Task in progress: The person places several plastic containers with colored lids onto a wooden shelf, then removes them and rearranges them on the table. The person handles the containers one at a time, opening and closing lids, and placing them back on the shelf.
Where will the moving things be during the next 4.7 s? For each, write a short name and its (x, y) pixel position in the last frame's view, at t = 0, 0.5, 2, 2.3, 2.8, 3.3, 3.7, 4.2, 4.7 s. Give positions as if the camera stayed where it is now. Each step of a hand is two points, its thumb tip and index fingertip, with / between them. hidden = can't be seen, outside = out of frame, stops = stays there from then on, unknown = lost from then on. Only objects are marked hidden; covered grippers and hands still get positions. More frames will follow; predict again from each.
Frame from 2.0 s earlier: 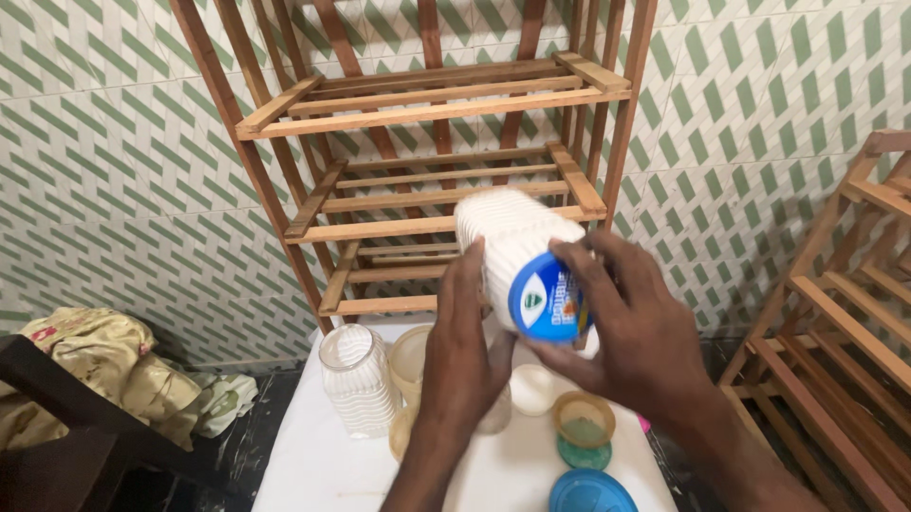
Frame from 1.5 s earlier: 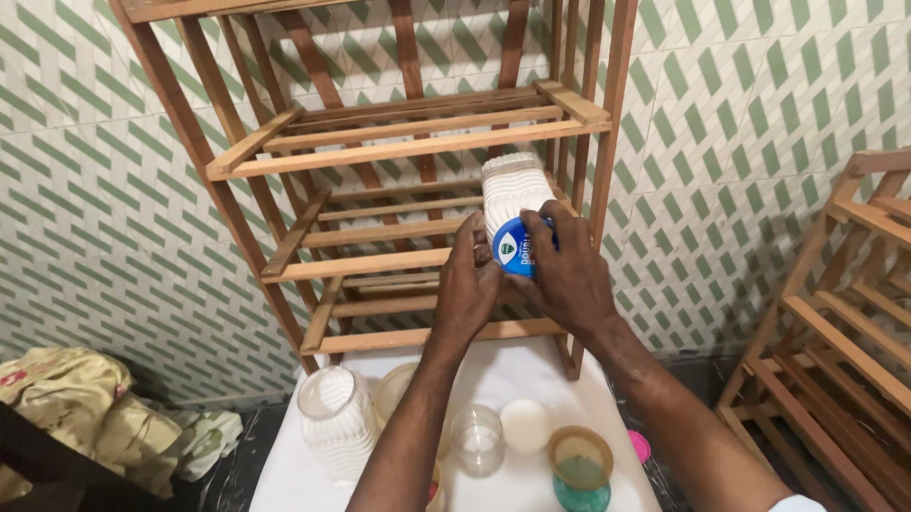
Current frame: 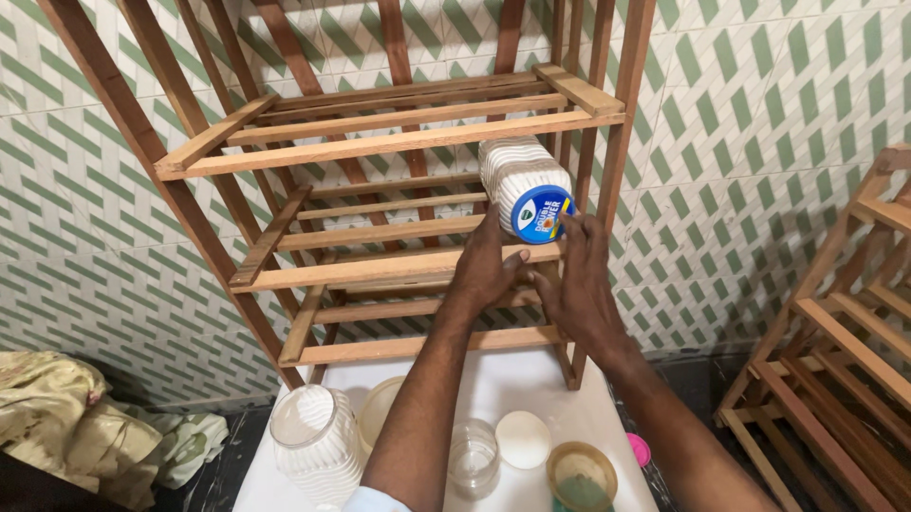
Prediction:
green lid with yellow label: (581, 498) (581, 498) (581, 498) (581, 498) (581, 498) (581, 498) (581, 498) (566, 498) (551, 488)
beige translucent lid: (581, 474) (581, 474) (581, 474) (568, 469) (566, 467) (579, 439) stops
left hand: (528, 253)/(494, 199) (534, 259)/(497, 202) (506, 320)/(483, 256) (394, 416)/(363, 363) outside/(401, 499) outside outside/(331, 496) (354, 461)/(268, 427) (336, 483)/(292, 404)
right hand: (535, 276)/(566, 213) (543, 280)/(577, 214) (562, 419)/(568, 384) (570, 491)/(580, 424) (559, 506)/(577, 435) (566, 471)/(593, 415) (565, 502)/(600, 441) outside/(588, 453) outside/(557, 449)

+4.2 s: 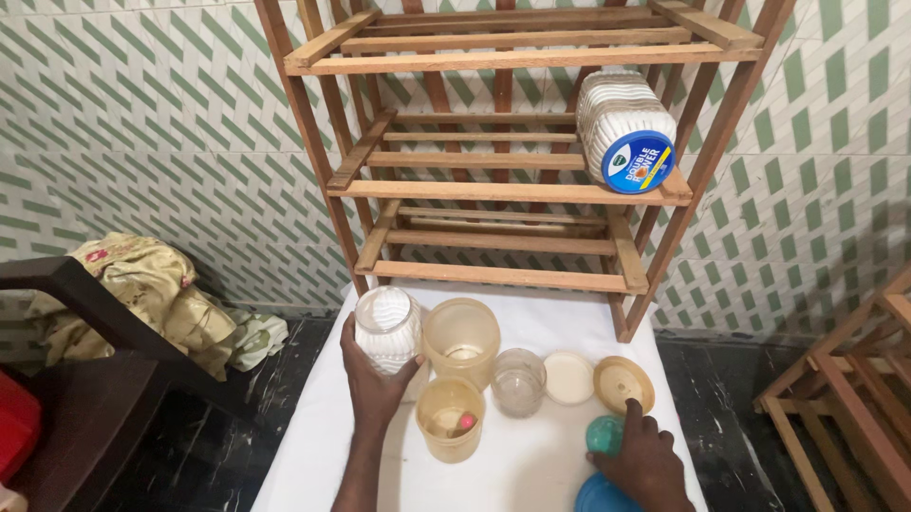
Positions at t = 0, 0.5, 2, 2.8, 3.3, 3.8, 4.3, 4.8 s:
ribbed clear jar: (387, 333) (391, 347) (579, 416) (585, 426) (577, 426) (574, 431) (572, 435) (563, 435)
green lid with yellow label: (605, 435) (594, 423) (610, 369) (611, 378) (603, 384) (598, 386) (593, 394) (584, 403)
left hand: (422, 360)/(352, 316) (405, 375)/(371, 302) (606, 444)/(561, 353) (603, 454)/(560, 357) (597, 453)/(551, 357) (593, 459)/(545, 359) (590, 465)/(547, 364) (586, 474)/(540, 370)
right hand: (591, 459)/(635, 399) (588, 447)/(607, 389) (603, 402)/(592, 339) (595, 416)/(588, 351) (606, 423)/(587, 348) (588, 430)/(587, 349) (593, 434)/(586, 352) (586, 448)/(582, 364)

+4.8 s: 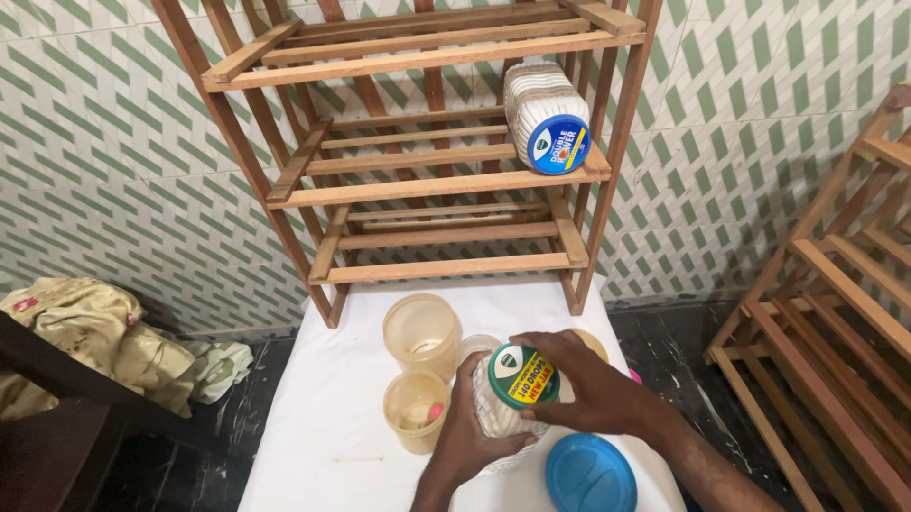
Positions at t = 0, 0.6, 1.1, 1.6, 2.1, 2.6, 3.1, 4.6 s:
ribbed clear jar: (503, 407) (500, 410) (514, 401) (462, 176) (463, 103) (476, 108) stops
green lid with yellow label: (522, 375) (516, 378) (539, 388) (493, 224) (458, 150) (468, 145) (481, 153) (483, 152)
plain light blue lid: (589, 475) (589, 475) (589, 475) (589, 475) hidden hidden hidden (566, 448)
small beige container with pink scoop: (417, 410) (417, 410) (417, 410) (417, 410) (417, 410) (417, 410) (417, 410) (452, 426)
left hand: (534, 442)/(485, 353) (529, 443)/(480, 355) (542, 459)/(491, 343) (463, 259)/(430, 158) (459, 177)/(432, 124) (472, 164)/(447, 118) (475, 172)/(437, 125) (476, 443)/(441, 391)
right hand: (528, 416)/(518, 341) (520, 422)/(520, 350) (541, 443)/(519, 329) (496, 272)/(487, 181) (478, 170)/(460, 119) (484, 160)/(474, 116) (498, 225)/(500, 175) (570, 446)/(568, 412)

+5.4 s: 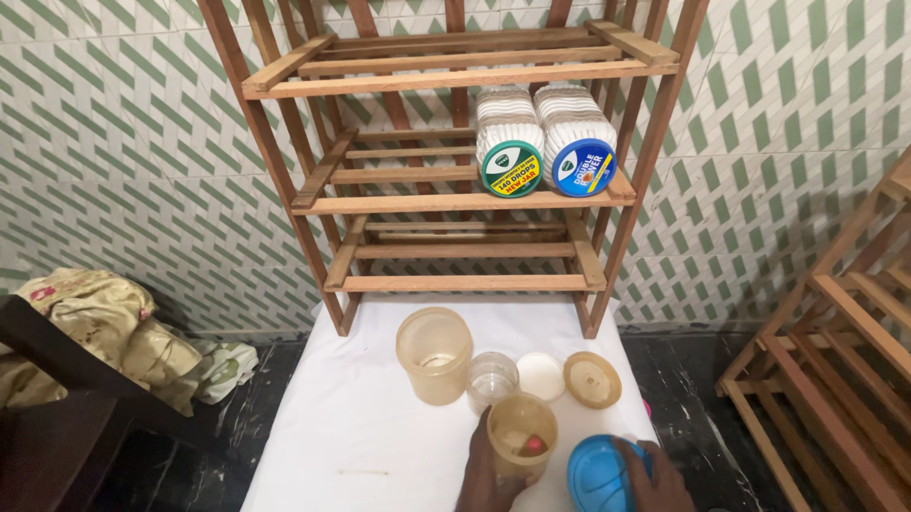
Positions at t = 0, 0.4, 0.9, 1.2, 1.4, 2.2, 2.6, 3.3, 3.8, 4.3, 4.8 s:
large beige translucent container: (436, 356) (436, 356) (437, 349) (429, 364) (412, 395) (407, 410) (406, 411) (397, 409) (402, 411) stops
plain light blue lid: (606, 474) (567, 379) (461, 275) (425, 298) (420, 307) (399, 346) (398, 374) (399, 374) (402, 374) (403, 373) (410, 379)
left hand: (535, 476)/(499, 410) (479, 431)/(422, 390) (459, 374)/(393, 320) (454, 393)/(393, 338) (439, 416)/(380, 360) (433, 421)/(371, 368) (434, 420)/(371, 367) (437, 419)/(369, 366) (436, 418)/(369, 366) (435, 419)/(372, 365) (439, 430)/(374, 386)
right hand: (626, 481)/(615, 437) (569, 435)/(578, 337) (488, 329)/(450, 269) (459, 337)/(414, 300) (418, 349)/(384, 326) (404, 389)/(364, 370) (398, 423)/(378, 343) (382, 418)/(385, 350) (395, 420)/(391, 347) (397, 420)/(392, 348) (412, 432)/(421, 340)

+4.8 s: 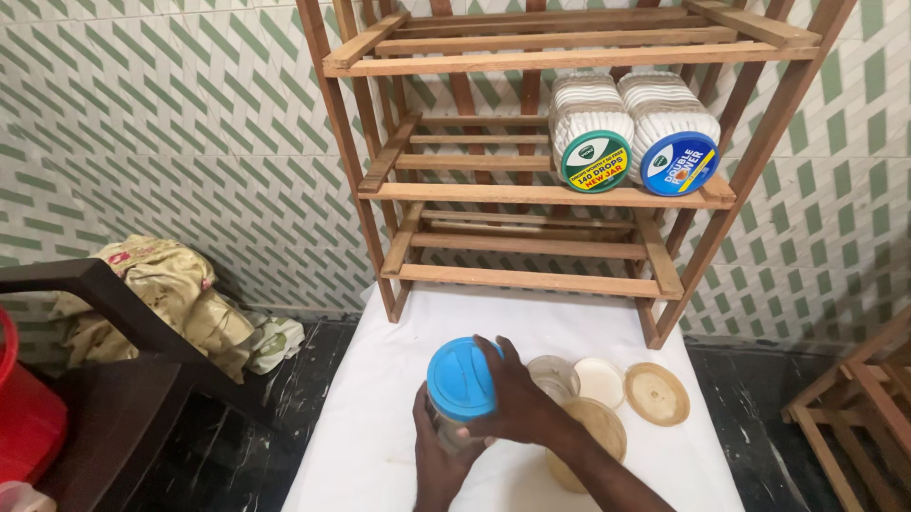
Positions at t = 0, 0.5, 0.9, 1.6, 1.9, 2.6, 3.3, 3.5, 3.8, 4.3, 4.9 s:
large beige translucent container: (461, 408) (453, 361) (440, 263) (435, 223) stops
plain light blue lid: (464, 377) (450, 326) (438, 232) (434, 194) (441, 193) (430, 191) stops
small beige container with pink scoop: (591, 438) (591, 438) (591, 438) (591, 438) (591, 438) (591, 438) (591, 438) (591, 438) (621, 420) (641, 402) (631, 404)
left hand: (494, 434)/(427, 381) (478, 384)/(417, 343) (467, 296)/(405, 253) (462, 249)/(408, 207) (461, 248)/(408, 209) (436, 245)/(394, 209) (507, 415)/(482, 384) (513, 415)/(518, 405) (563, 435)/(553, 407) (559, 465)/(506, 404) (562, 474)/(518, 410)
right hand: (466, 433)/(478, 338) (467, 380)/(493, 303) (450, 280)/(476, 233) (458, 234)/(469, 193) (463, 234)/(477, 209) (460, 258)/(470, 214) (587, 408)/(590, 364) (603, 456)/(634, 399) (578, 477)/(602, 419) (593, 446)/(609, 401) (636, 418)/(672, 369)

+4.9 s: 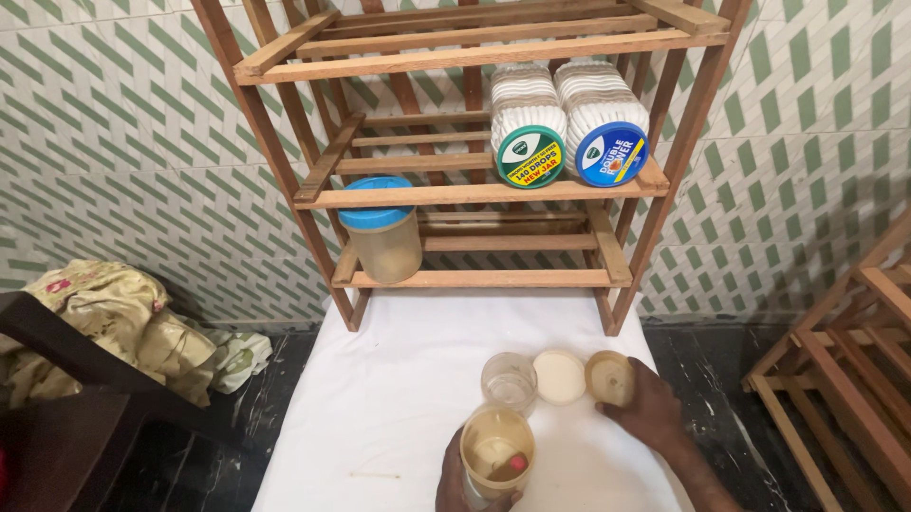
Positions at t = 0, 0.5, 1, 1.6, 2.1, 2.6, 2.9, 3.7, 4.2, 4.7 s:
small beige container with pink scoop: (497, 451) (497, 454) (482, 467) (481, 466) (482, 466) stops
beige translucent lid: (611, 380) (566, 473) (488, 446) (483, 446) (487, 444) stops
left hand: (520, 477)/(476, 415) (524, 486)/(481, 419) (518, 478)/(474, 419) (506, 458)/(476, 416) unknown
right hand: (599, 411)/(632, 358) outside/(570, 417) (494, 487)/(480, 405) (471, 482)/(473, 415) (484, 492)/(490, 410) (484, 485)/(503, 411) (491, 488)/(502, 413) (486, 489)/(508, 424) (485, 489)/(506, 430) (484, 482)/(508, 424)

